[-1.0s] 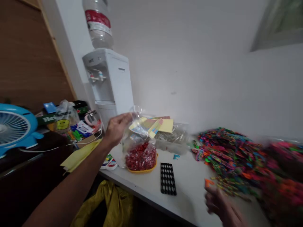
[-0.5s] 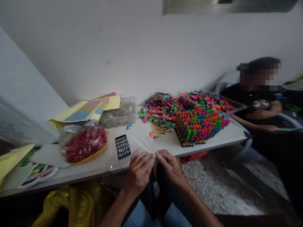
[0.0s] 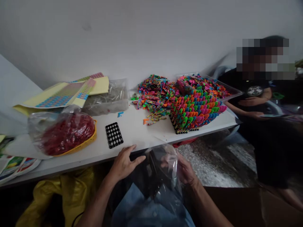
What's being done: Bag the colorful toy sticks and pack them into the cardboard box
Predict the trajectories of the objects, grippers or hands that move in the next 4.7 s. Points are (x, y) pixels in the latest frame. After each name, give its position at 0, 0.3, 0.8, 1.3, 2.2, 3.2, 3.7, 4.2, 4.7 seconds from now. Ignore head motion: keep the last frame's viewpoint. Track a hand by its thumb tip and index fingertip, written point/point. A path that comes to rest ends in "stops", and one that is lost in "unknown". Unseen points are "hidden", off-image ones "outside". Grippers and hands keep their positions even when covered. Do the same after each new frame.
clear plastic bag: (161, 173) (167, 171) (156, 162) (138, 155) (149, 162) (197, 165) (181, 163) (169, 171) (167, 166)
black rack of colorful toy sticks: (193, 115) (193, 115) (193, 115) (193, 115) (193, 115) (188, 117) (184, 123) (149, 144) (134, 132)
left hand: (142, 156)/(136, 146) (152, 153)/(153, 143) (150, 148)/(149, 153) (109, 166)/(112, 168) (145, 160)/(132, 168) (177, 135)/(173, 127) (178, 137)/(176, 133) (146, 163)/(148, 155) (120, 160)/(117, 154)
right hand: (176, 154)/(168, 156) (180, 153)/(172, 155) (164, 150)/(164, 146) (160, 134)/(162, 139) (144, 171)/(146, 177) (199, 145)/(194, 146) (181, 141)/(178, 138) (153, 166)/(150, 156) (165, 148)/(168, 157)

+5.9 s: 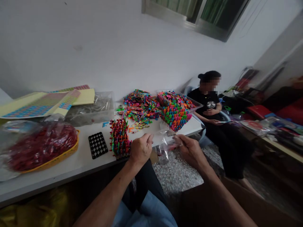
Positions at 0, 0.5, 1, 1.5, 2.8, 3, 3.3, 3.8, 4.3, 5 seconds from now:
clear plastic bag: (165, 145) (165, 148) (170, 157) (167, 161) (166, 166) (165, 164) (163, 166) (164, 166) (165, 167) (168, 164)
left hand: (153, 136)/(154, 139) (153, 140)/(155, 140) (152, 145)/(153, 148) (158, 154)/(158, 157) (154, 166)/(155, 164) (154, 167)/(156, 166) (151, 166)/(151, 165) (155, 165)/(150, 165) (149, 161)/(149, 161) (157, 161)/(155, 167)
right hand: (176, 139)/(174, 144) (175, 139)/(174, 144) (186, 148)/(182, 144) (171, 152)/(172, 153) (178, 166)/(179, 166) (170, 165)/(175, 163) (172, 163)/(172, 163) (173, 169)/(170, 166) (180, 168)/(178, 164) (179, 164)/(180, 163)

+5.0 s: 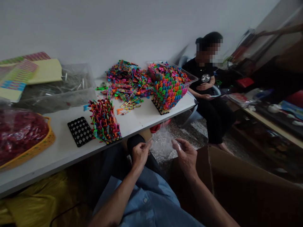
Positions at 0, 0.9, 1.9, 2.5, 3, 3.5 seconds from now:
clear plastic bag: (162, 143) (103, 71) (98, 92) (99, 95) stops
left hand: (151, 141)/(149, 146) (73, 77)/(74, 64) (88, 115)/(84, 103) (90, 117)/(88, 106) (91, 115)/(91, 108) (84, 110)/(79, 106)
right hand: (174, 142)/(175, 140) (125, 84)/(124, 86) (121, 110)/(118, 109) (122, 111)/(121, 112) (118, 101)/(116, 102) (116, 102)/(117, 104)

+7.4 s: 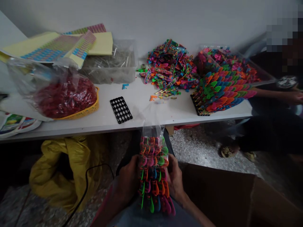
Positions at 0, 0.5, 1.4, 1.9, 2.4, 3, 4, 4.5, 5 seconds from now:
clear plastic bag: (153, 137) (152, 139) (149, 145) (150, 152) (156, 151) (156, 145) (149, 156) (148, 156) (155, 167)
black rack of colorful toy sticks: (154, 175) (153, 175) (151, 178) (151, 187) (160, 176) (157, 169) (147, 162) (148, 161) (155, 163)
left hand: (139, 167)/(140, 159) (136, 162)/(138, 158) (132, 171)/(135, 170) (130, 191)/(134, 191) (141, 185)/(144, 185) (140, 168)/(146, 163) (133, 177)/(138, 166) (132, 177)/(137, 174) (131, 149)/(128, 161)
right hand: (163, 165)/(165, 155) (168, 168)/(165, 161) (171, 177)/(166, 175) (172, 196)/(168, 195) (178, 184)/(175, 185) (172, 171)/(172, 166) (166, 179)/(165, 174) (165, 175)/(165, 181) (177, 161)/(183, 173)

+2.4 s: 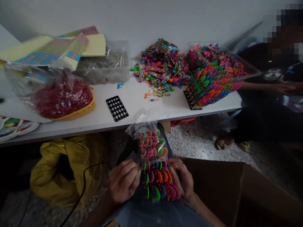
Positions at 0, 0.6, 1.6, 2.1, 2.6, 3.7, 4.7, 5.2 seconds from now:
clear plastic bag: (151, 143) (151, 138) (145, 148) (144, 150) (150, 156) (141, 156) (141, 156) (146, 155)
black rack of colorful toy sticks: (156, 166) (153, 160) (144, 156) (144, 155) (151, 155) (140, 159) (139, 158) (146, 159)
left hand: (137, 173)/(140, 172) (136, 159)/(141, 154) (131, 169)/(136, 158) (131, 170)/(135, 166) (127, 141)/(125, 153) (130, 140)/(129, 143) (134, 138)/(137, 133) (138, 135)/(142, 130)
right hand: (172, 170)/(169, 172) (167, 161)/(166, 155) (162, 169)/(160, 163) (161, 166)/(162, 171) (170, 149)/(176, 161) (148, 167)/(146, 145) (149, 168)/(149, 174) (160, 152)/(160, 152)

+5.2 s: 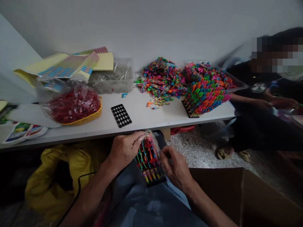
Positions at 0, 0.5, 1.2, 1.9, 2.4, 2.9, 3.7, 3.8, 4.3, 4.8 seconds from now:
clear plastic bag: (150, 158) (153, 157) (171, 148) (171, 111) (162, 102) (163, 103) (158, 102) stops
black rack of colorful toy sticks: (150, 161) (153, 160) (170, 148) (169, 117) (162, 108) (164, 108) (156, 107) stops
left hand: (143, 138)/(146, 134) (145, 135)/(147, 136) (157, 122)/(159, 126) (151, 82)/(152, 90) (149, 71)/(150, 77) (153, 78)/(150, 71) (147, 89)/(149, 92) (147, 90)/(148, 91) (146, 88)/(145, 93) (143, 84)/(144, 92)
right hand: (162, 155)/(162, 155) (162, 140)/(157, 141) (187, 144)/(184, 146) (190, 89)/(191, 100) (184, 134)/(198, 96) (181, 104)/(173, 105) (165, 108)/(165, 92) (164, 101)/(161, 98) (172, 92)/(167, 97) (178, 82)/(183, 76)

